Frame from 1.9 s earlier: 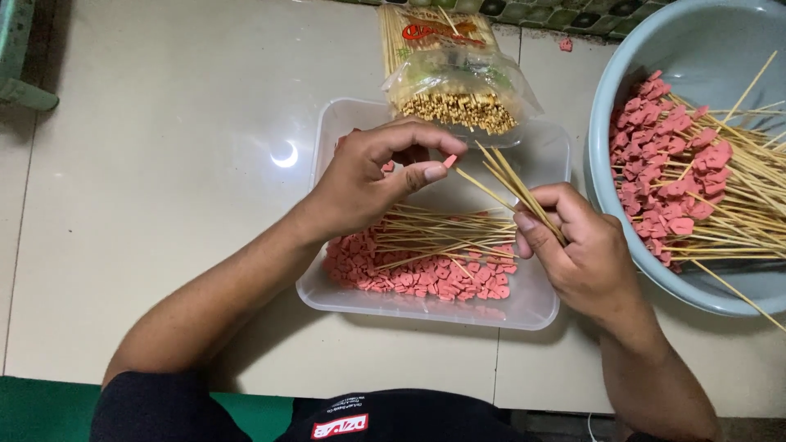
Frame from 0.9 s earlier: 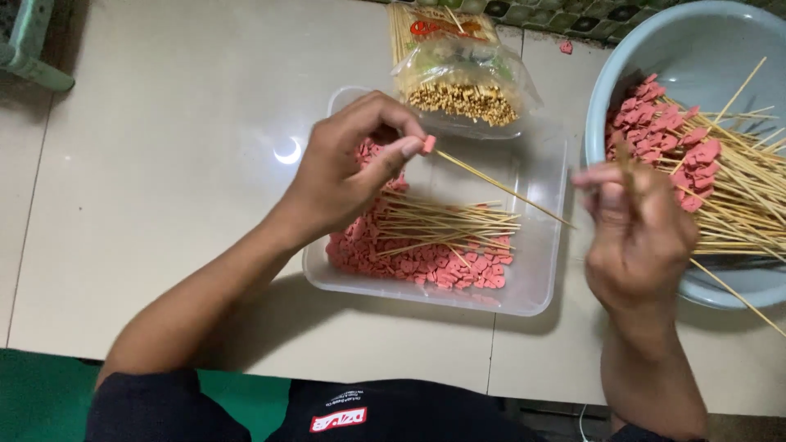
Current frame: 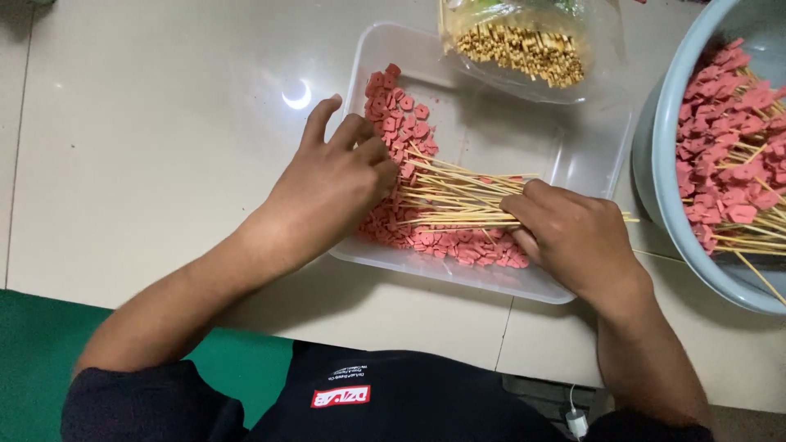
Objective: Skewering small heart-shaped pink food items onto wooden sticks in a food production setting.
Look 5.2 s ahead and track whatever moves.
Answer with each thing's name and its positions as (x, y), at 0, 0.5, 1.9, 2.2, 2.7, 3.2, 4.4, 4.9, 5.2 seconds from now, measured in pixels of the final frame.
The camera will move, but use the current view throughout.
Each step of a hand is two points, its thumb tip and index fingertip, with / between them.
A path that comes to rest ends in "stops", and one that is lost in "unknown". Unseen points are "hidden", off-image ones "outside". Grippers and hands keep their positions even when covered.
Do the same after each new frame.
bunch of wooden skewers: (506, 219) (537, 164) (544, 151) (556, 161) (564, 181) (547, 183) (541, 165) (554, 163) (554, 165)
pink heart-shaped piece: hidden hidden hidden (487, 110) (484, 140) hidden hidden hidden (454, 148)
left hand: (374, 184)/(378, 172) (415, 136)/(419, 116) (432, 119)/(449, 111) (471, 122)/(480, 114) (466, 145)/(479, 140) (434, 169)/(434, 154) (429, 141)/(438, 120) (468, 116)/(462, 93) (474, 124)/(474, 99)
right hand: (522, 222)/(514, 200) (557, 184)/(557, 169) (558, 176)/(545, 163) (560, 189)/(551, 162) (566, 204)/(567, 185) (552, 203)/(559, 191) (544, 187)/(537, 175) (555, 186)/(548, 174) (552, 185)/(545, 171)

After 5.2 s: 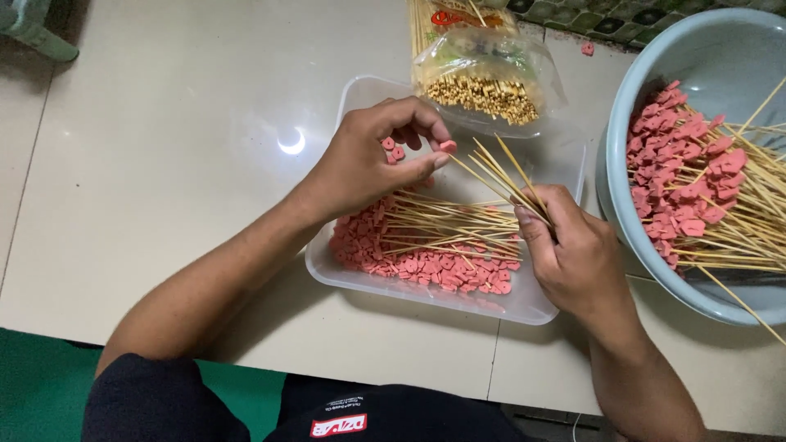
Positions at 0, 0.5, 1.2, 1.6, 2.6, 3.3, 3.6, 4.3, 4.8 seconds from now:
bunch of wooden skewers: (521, 194) (521, 195) (529, 195) (525, 192) (474, 241) (480, 208) (490, 189) (485, 189) (513, 181)
pink heart-shaped piece: (447, 146) (450, 153) (463, 160) (462, 166) hidden hidden hidden hidden hidden
left hand: (446, 160)/(444, 139) (447, 162)/(446, 146) (450, 157)/(457, 155) (451, 155)/(456, 147) (375, 218)/(367, 212) (358, 179)/(363, 170) (388, 144)/(385, 132) (379, 155)/(390, 151) (436, 169)/(442, 159)
right hand: (520, 212)/(513, 200) (523, 214)/(516, 202) (525, 211)/(519, 201) (531, 210)/(522, 194) (482, 250)/(480, 230) (495, 217)/(489, 208) (508, 206)/(500, 186) (507, 208)/(495, 188) (513, 195)/(517, 182)

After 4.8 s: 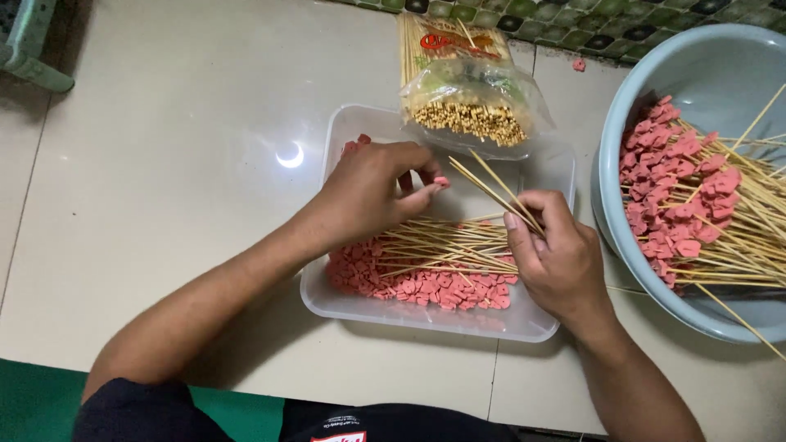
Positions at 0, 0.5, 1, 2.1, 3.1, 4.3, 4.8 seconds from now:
bunch of wooden skewers: (506, 203) (507, 205) (505, 206) (499, 211) (492, 212) (462, 258) (464, 233)
left hand: (429, 193)/(436, 183) (435, 191)/(441, 181) (436, 186)/(445, 169) (435, 183)/(440, 174) (431, 193)/(436, 186) (361, 245)/(355, 233) (355, 188)/(351, 177)
right hand: (507, 216)/(510, 203) (512, 220)/(510, 215) (511, 222)/(511, 215) (507, 224)/(507, 215) (506, 224)/(502, 215) (468, 265)/(473, 247) (485, 239)/(477, 228)

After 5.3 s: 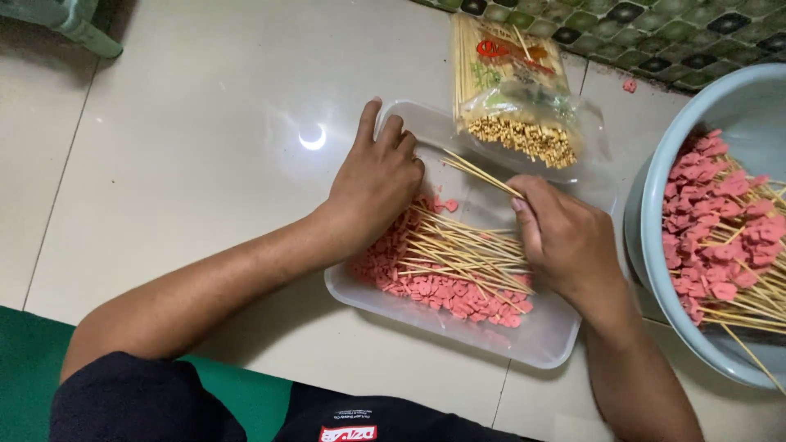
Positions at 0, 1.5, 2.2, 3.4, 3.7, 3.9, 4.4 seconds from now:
bunch of wooden skewers: (501, 185) (570, 220) (559, 229) (516, 252) (486, 262) (486, 262) (494, 234)
pink heart-shaped piece: hidden (490, 184) (488, 187) (427, 209) hidden hidden hidden
wooden skewer: hidden (548, 224) (548, 229) (486, 236) hidden hidden hidden
left hand: (392, 177)/(401, 161) (487, 195)/(493, 175) (491, 197)/(499, 176) (418, 206)/(414, 201) (397, 233)/(393, 223) (397, 239)/(395, 226) (404, 180)/(397, 154)
right hand: (517, 203)/(512, 190) (557, 238)/(560, 228) (554, 243)/(560, 233) (534, 262)/(525, 243) (504, 271)/(498, 255) (504, 272)/(496, 254) (513, 254)/(504, 229)

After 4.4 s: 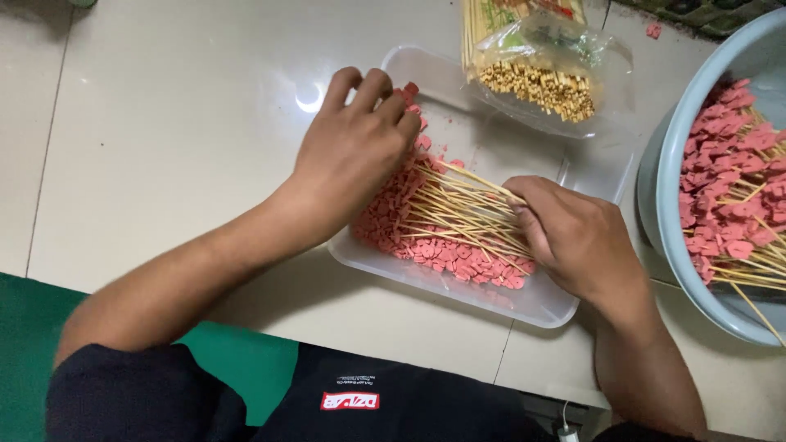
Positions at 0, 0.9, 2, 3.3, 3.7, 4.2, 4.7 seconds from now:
bunch of wooden skewers: (501, 190) (508, 154) (548, 175) (578, 183) (524, 215) (493, 223) (496, 192)
pink heart-shaped piece: hidden hidden (479, 132) (469, 143) (445, 172) hidden hidden
wooden skewer: hidden hidden (540, 175) (544, 176) (504, 198) hidden hidden
left hand: (408, 134)/(400, 105) (404, 139)/(400, 123) (476, 148)/(481, 120) (458, 145)/(456, 138) (432, 169)/(431, 160) (395, 187)/(399, 178) (387, 162)/(399, 153)
right hand: (520, 211)/(512, 184) (526, 169)/(510, 156) (556, 196)/(552, 174) (589, 195)/(590, 173) (541, 228)/(535, 204) (498, 230)/(495, 220) (512, 209)/(502, 192)

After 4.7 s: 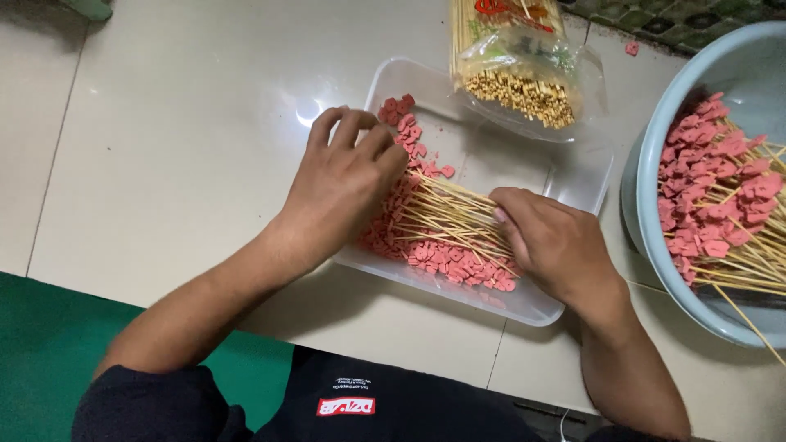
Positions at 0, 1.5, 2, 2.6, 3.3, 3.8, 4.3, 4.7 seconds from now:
bunch of wooden skewers: (486, 199) (524, 163) (518, 166) (518, 174) (506, 219) (475, 237) (491, 175) (504, 159)
pink heart-shaped piece: hidden (440, 113) (452, 129) (456, 142) (419, 179) hidden hidden hidden
wooden skewer: hidden (515, 162) (513, 168) (515, 176) (479, 201) hidden hidden hidden
left hand: (380, 171)/(392, 162) (439, 126)/(456, 93) (448, 139)/(466, 107) (447, 143)/(451, 135) (406, 179)/(408, 174) (381, 213)/(375, 209) (401, 135)/(398, 125) (399, 140)/(403, 130)
right hand: (502, 215)/(493, 199) (531, 180)/(527, 166) (528, 178)/(522, 164) (522, 184)/(516, 171) (527, 229)/(520, 204) (486, 245)/(492, 239) (509, 193)/(503, 173) (518, 170)/(500, 159)

